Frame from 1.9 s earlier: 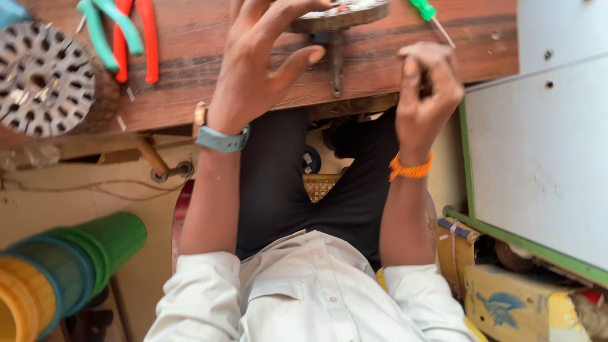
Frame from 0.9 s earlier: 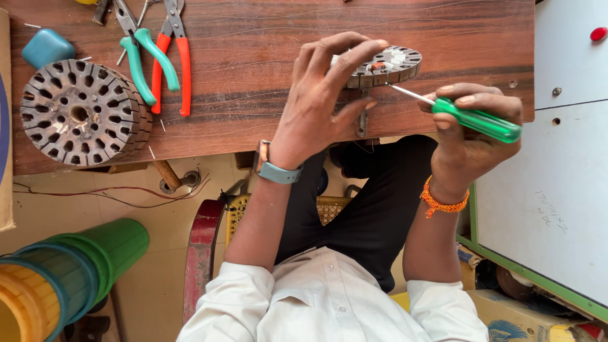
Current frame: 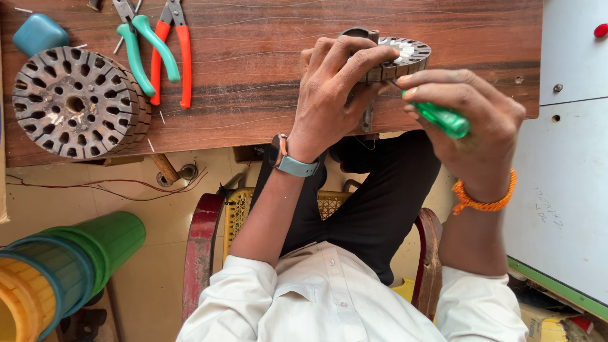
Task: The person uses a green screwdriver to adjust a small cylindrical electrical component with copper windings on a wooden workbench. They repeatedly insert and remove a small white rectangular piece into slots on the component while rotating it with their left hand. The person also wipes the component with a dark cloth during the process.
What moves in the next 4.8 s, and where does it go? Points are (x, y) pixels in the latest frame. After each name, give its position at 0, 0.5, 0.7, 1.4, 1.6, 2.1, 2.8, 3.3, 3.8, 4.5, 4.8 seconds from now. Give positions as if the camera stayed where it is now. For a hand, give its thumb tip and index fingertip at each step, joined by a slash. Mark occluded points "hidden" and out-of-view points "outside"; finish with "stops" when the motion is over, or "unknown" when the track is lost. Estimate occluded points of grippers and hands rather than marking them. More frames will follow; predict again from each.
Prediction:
slotted metal stator with shaft: (391, 59) (390, 58) (391, 59) (391, 59) (393, 59) (389, 61) (366, 55) (366, 55) (366, 55) (370, 54) (405, 21)
green screwdriver: (433, 113) (440, 105) (448, 101) (447, 109) (458, 100) (510, 77) (436, 31) stops
left hand: (381, 83)/(392, 50) (383, 80)/(391, 46) (380, 82)/(390, 49) (378, 79)/(390, 50) (377, 78)/(390, 48) (381, 84)/(387, 41) (355, 76)/(369, 0) (322, 102)/(320, 83) (311, 124)/(319, 119) (327, 126)/(325, 119) (332, 97)/(337, 85)
right hand: (405, 97)/(419, 94) (413, 94)/(423, 90) (417, 92)/(433, 87) (417, 95)/(434, 90) (430, 90)/(449, 86) (504, 72)/(511, 59) (482, 38)/(478, 43) (484, 42)/(478, 47) (411, 96)/(421, 70) (376, 73)/(379, 44) (443, 33)/(428, 6)

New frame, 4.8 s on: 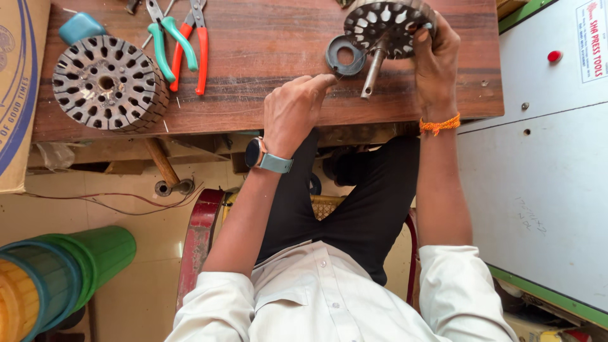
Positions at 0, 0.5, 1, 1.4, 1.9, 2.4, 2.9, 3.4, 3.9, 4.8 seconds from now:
slotted metal stator with shaft: (388, 26) (389, 25) (389, 30) (375, 40) (380, 22) (352, 49) (357, 41) (357, 34) (360, 23) (363, 39)
left hand: (328, 87)/(332, 77) (364, 118)/(373, 106) (349, 109)/(351, 109) (318, 69)/(324, 65) (355, 90)/(360, 88) (375, 131)/(383, 135) (329, 56)/(331, 9) (336, 62)/(335, 36) (336, 52)/(339, 5) (347, 29)/(346, 19)
right hand: (418, 33)/(406, 15) (411, 35)/(403, 27) (409, 39)/(401, 31) (381, 54)/(386, 31) (403, 18)/(399, 8) (352, 64)/(356, 36) (429, 57)/(413, 54) (405, 55)/(401, 58) (416, 56)/(409, 66) (390, 69)/(392, 72)

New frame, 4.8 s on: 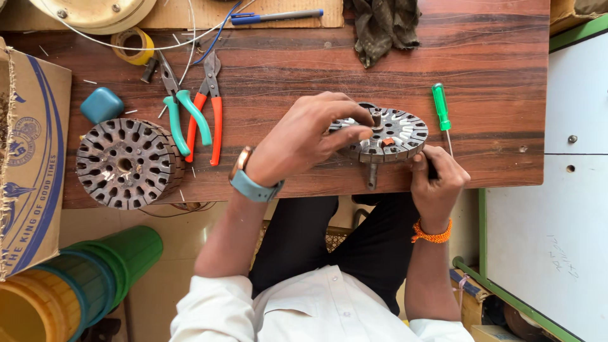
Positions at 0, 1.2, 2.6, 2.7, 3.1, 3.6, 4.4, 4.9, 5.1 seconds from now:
slotted metal stator with shaft: (385, 134) (393, 135) (377, 132) (371, 128) (371, 128) (371, 128) (380, 149) (377, 144) (376, 146)
left hand: (367, 136)/(367, 118) (375, 136)/(372, 125) (350, 152)/(380, 131) (347, 157)/(374, 144) (364, 176)/(377, 166) (373, 170)/(372, 159) (374, 164)/(384, 141) (372, 158)/(383, 139) (371, 159)/(381, 140)
right hand: (415, 149)/(418, 149) (416, 152)/(419, 151) (374, 162)/(380, 157) (369, 170)/(373, 167) (390, 212)/(388, 213) (389, 156)/(398, 159) (419, 110)/(421, 112) (394, 165)/(398, 160) (392, 167)/(393, 168)

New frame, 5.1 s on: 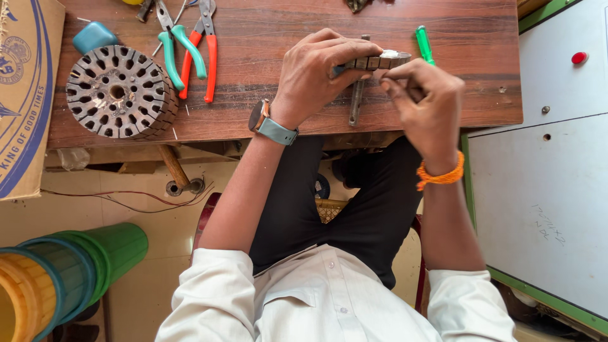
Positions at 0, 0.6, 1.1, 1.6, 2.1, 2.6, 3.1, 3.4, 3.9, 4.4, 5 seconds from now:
left hand: (366, 75)/(376, 47) (353, 99)/(366, 83) (362, 82)/(357, 82) (363, 74)/(358, 73) (371, 73)/(375, 43) (369, 72)/(373, 46) (355, 106)/(374, 89) (364, 92)/(361, 84) (362, 80)/(365, 78) (362, 77)/(355, 59) (371, 74)/(379, 46)
right hand: (387, 79)/(388, 78) (379, 123)/(378, 115) (383, 47)/(386, 48) (379, 32)/(382, 30) (420, 27)/(423, 21) (403, 70)/(406, 63) (375, 112)/(379, 109) (393, 95)/(397, 90) (383, 30)/(387, 29) (418, 7)/(419, 2) (406, 65)/(407, 57)

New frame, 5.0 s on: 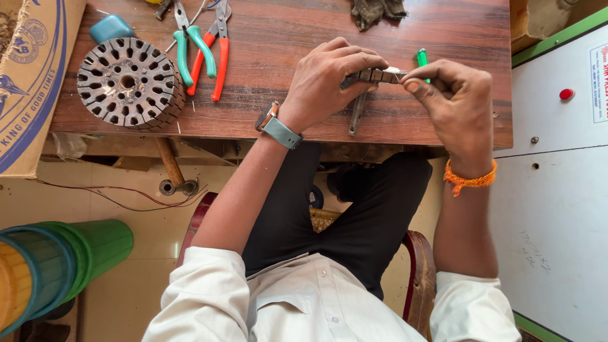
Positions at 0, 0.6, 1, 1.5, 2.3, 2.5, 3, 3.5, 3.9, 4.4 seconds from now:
left hand: (373, 88)/(382, 62) (374, 88)/(381, 62) (368, 87)/(379, 60) (363, 112)/(364, 104) (367, 90)/(367, 89) (361, 88)/(358, 83) (372, 88)/(382, 64) (371, 89)/(381, 63) (361, 121)/(377, 105) (364, 96)/(364, 93)
right hand: (406, 81)/(407, 75) (394, 89)/(396, 89) (371, 119)/(369, 112) (387, 115)/(388, 110) (390, 43)/(390, 37) (404, 32)/(405, 30) (421, 69)/(426, 66) (382, 100)/(382, 100) (371, 133)/(375, 127) (393, 58)/(399, 62)

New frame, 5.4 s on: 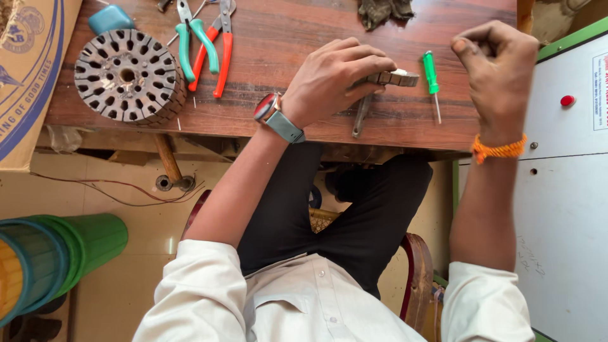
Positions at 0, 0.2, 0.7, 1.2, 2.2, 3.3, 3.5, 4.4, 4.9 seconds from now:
left hand: (379, 85)/(392, 60) (377, 88)/(388, 65) (375, 87)/(388, 62) (374, 85)/(387, 62) (379, 84)/(389, 61) (355, 129)/(374, 112) (365, 120)/(369, 108) (367, 96)/(366, 95) (373, 89)/(364, 84)
right hand: (455, 41)/(457, 42) (457, 65)/(464, 66) (424, 100)/(426, 101) (421, 106)/(424, 106) (399, 116)/(401, 115) (374, 147)/(373, 139) (391, 145)/(391, 140) (392, 53)/(393, 55) (410, 16)/(413, 19)

